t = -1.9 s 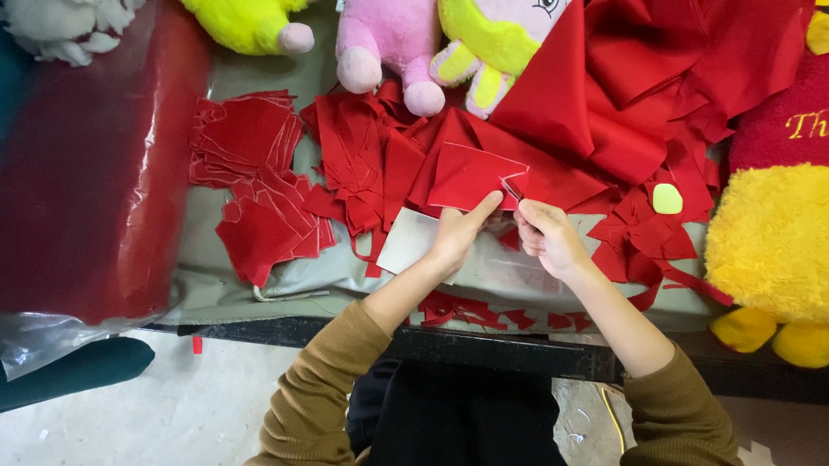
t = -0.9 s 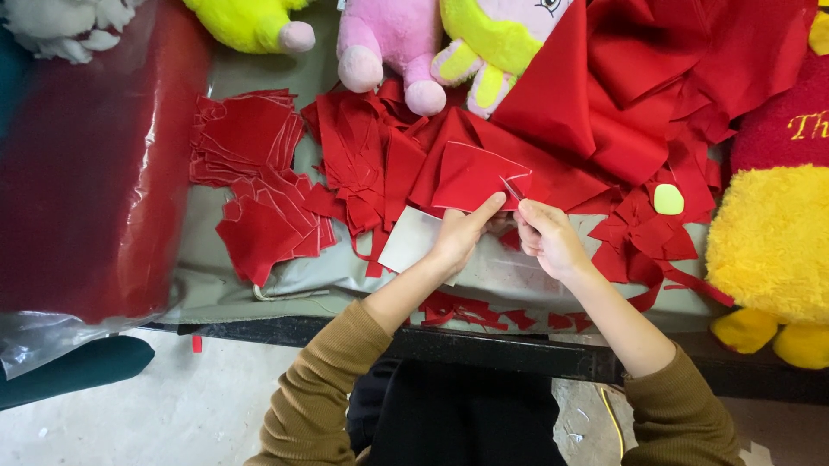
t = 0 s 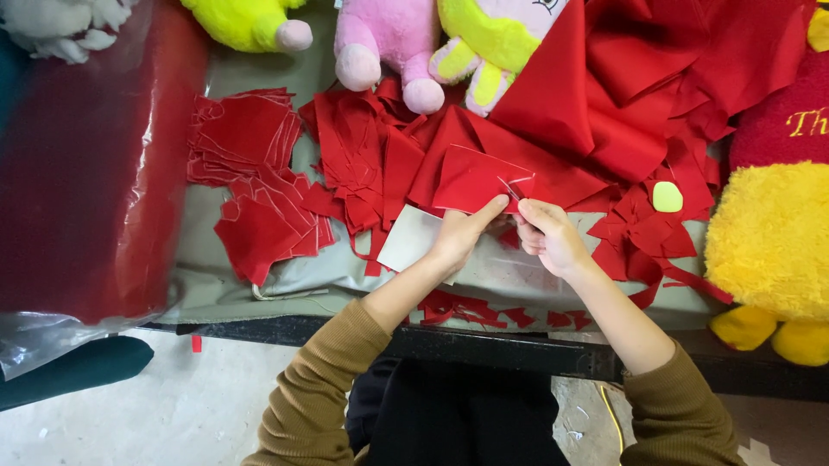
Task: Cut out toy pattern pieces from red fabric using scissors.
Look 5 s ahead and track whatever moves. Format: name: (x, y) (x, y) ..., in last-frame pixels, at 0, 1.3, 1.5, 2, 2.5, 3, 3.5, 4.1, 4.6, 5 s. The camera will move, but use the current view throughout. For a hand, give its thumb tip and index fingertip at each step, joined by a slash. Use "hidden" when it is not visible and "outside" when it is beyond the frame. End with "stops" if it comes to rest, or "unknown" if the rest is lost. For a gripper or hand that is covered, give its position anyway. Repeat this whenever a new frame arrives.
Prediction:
red fabric piece with chalk outline: (482, 181) (484, 182) (485, 180) (485, 189) (484, 200) (482, 194) stops
left hand: (505, 198)/(500, 194) (511, 199)/(504, 196) (506, 199)/(500, 197) (465, 174)/(467, 173) (474, 202)/(470, 196) (499, 198)/(480, 179) (500, 200)/(483, 182) (502, 202)/(486, 188) stops

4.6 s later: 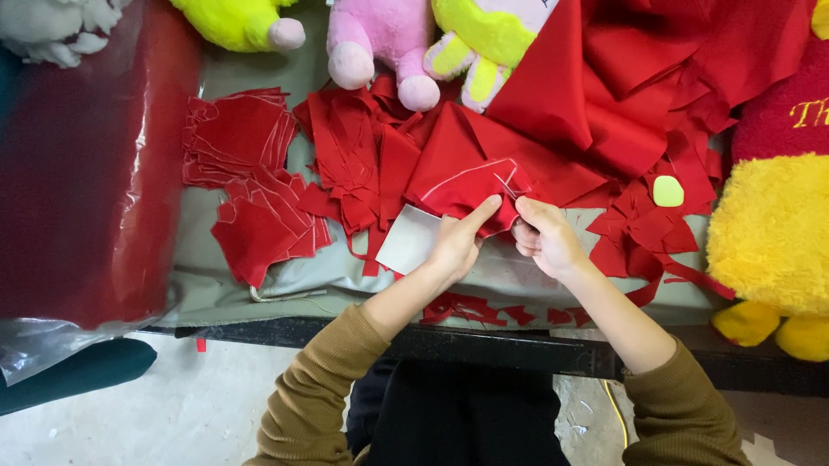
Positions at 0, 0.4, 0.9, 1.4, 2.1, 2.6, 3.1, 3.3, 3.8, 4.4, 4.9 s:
red fabric piece with chalk outline: (474, 193) (474, 193) (474, 194) (473, 194) (471, 195) (476, 197) (483, 196) (484, 196) (488, 197) (486, 197) (503, 176)
black-handled thread snips: (516, 198) (514, 198) (513, 199) (513, 199) (511, 200) (515, 195) (522, 191) (524, 191) (527, 189) (525, 189) (544, 184)
left hand: (499, 199)/(485, 187) (500, 196)/(484, 185) (499, 194)/(485, 186) (496, 198)/(483, 194) (497, 194)/(481, 188) (504, 201)/(488, 191) (511, 201)/(492, 188) (513, 203)/(494, 189) (519, 199)/(496, 191) (517, 196)/(500, 190) (438, 167)/(463, 163)
right hand: (520, 201)/(521, 223) (519, 202)/(519, 224) (519, 202)/(520, 224) (520, 200)/(524, 226) (516, 202)/(519, 224) (518, 197)/(525, 224) (527, 188)/(530, 222) (528, 189)/(533, 225) (532, 187)/(535, 222) (530, 188)/(535, 221) (549, 183)/(550, 212)

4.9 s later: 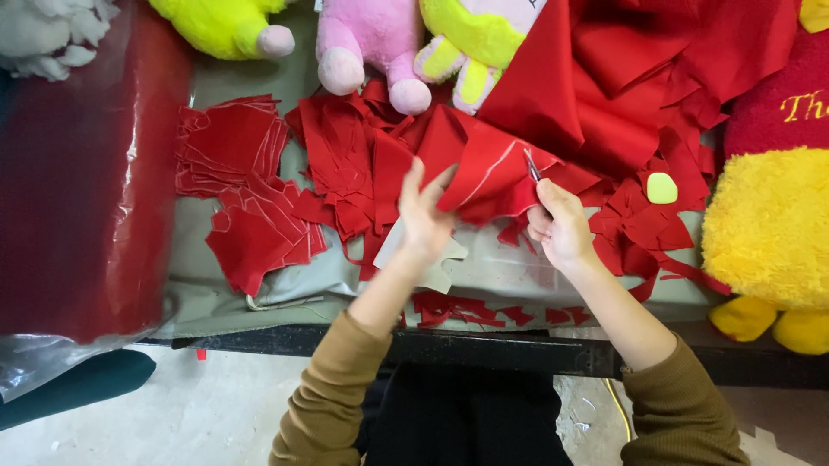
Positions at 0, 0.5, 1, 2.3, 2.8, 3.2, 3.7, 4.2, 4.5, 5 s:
red fabric piece with chalk outline: (496, 175) (481, 196) (482, 200) (486, 202) (471, 187) (478, 210) stops
black-handled thread snips: (538, 181) (513, 196) (512, 197) (517, 200) (539, 215) (519, 207) (516, 207) (517, 206) (514, 206) (509, 202)
left hand: (431, 167)/(455, 162) (474, 191)/(475, 171) (493, 197)/(482, 200) (497, 199)/(484, 206) (472, 177)/(457, 179) (482, 188)/(469, 181) (486, 190)/(474, 182) (490, 192)/(479, 199) (492, 196)/(478, 206) (499, 200)/(483, 210)
right hand: (542, 181)/(544, 209) (519, 201)/(520, 219) (518, 204)/(518, 223) (522, 200)/(524, 217) (543, 202)/(526, 196) (528, 211)/(521, 226) (524, 211)/(520, 232) (524, 210)/(516, 227) (522, 204)/(515, 225) (516, 201)/(507, 222)

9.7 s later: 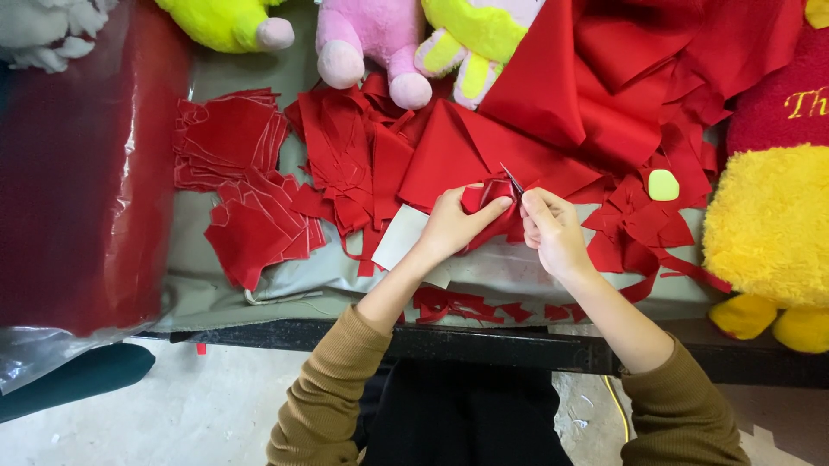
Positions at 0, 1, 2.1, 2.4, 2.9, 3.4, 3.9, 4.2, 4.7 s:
red fabric piece with chalk outline: (488, 210) (489, 211) (491, 182) (506, 177) (506, 178) (504, 208) (480, 169) (435, 157) (442, 159)
black-handled thread snips: (519, 192) (519, 193) (590, 163) (625, 156) (628, 156) (619, 158) (595, 167) (534, 185) (504, 212)
left hand: (510, 205)/(500, 206) (507, 198)/(497, 211) (452, 156)/(470, 162) (440, 151)/(471, 158) (436, 153)/(465, 163) (457, 167)/(483, 190) (469, 168)/(460, 159) (441, 154)/(451, 159) (449, 166)/(447, 163)
right hand: (527, 192)/(521, 214) (526, 197)/(520, 218) (547, 183)/(572, 175) (575, 167)/(602, 168) (577, 165)/(604, 168) (566, 175)/(596, 176) (593, 168)/(577, 171) (531, 201)/(522, 186) (500, 230)/(495, 214)

